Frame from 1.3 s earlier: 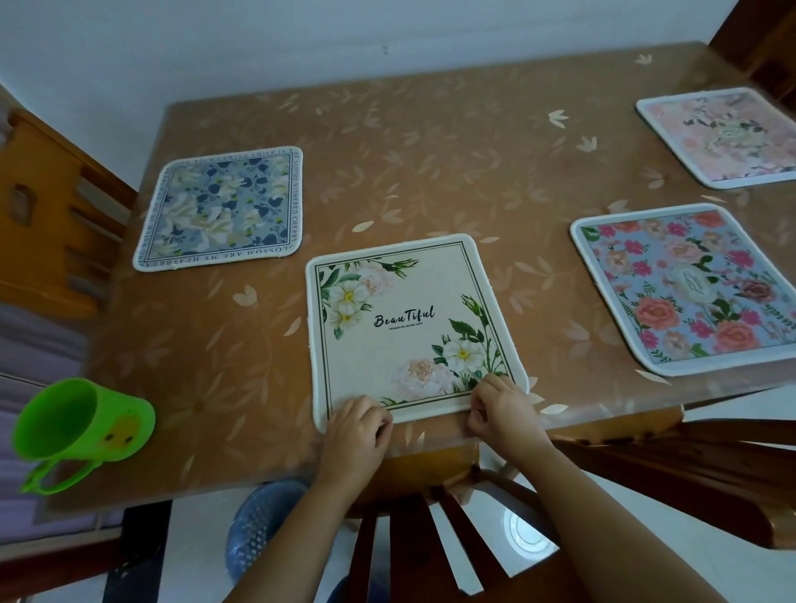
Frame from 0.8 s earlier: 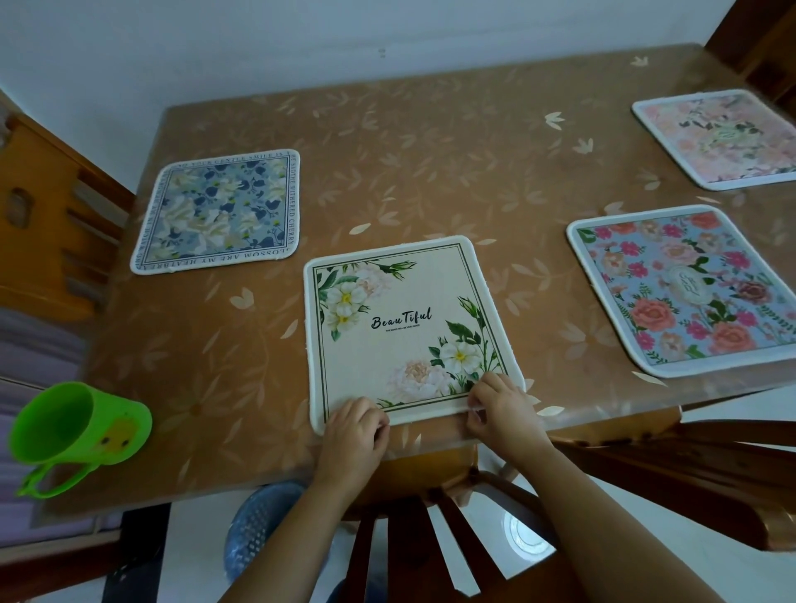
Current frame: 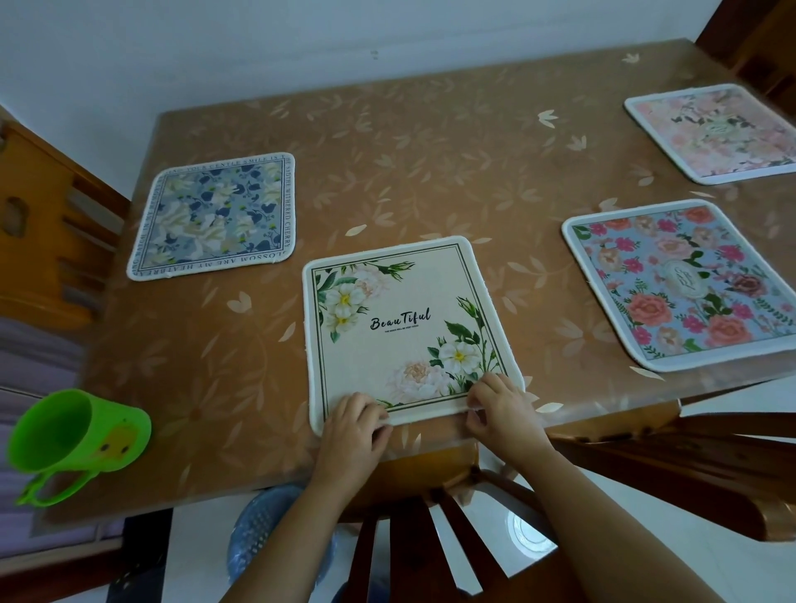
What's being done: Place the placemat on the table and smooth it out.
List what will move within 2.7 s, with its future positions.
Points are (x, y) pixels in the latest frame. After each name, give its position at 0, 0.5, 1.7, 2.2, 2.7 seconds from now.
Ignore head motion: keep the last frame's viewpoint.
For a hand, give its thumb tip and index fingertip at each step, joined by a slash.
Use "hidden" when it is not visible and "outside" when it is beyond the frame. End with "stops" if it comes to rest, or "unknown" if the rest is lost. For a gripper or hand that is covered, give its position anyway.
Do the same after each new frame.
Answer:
left hand: (385, 430)/(383, 417) (391, 378)/(385, 341) (383, 356)/(360, 323) (404, 420)/(385, 387) (411, 457)/(393, 400)
right hand: (468, 408)/(469, 403) (402, 381)/(402, 334) (423, 340)/(439, 301) (429, 409)/(439, 374) (472, 451)/(480, 391)

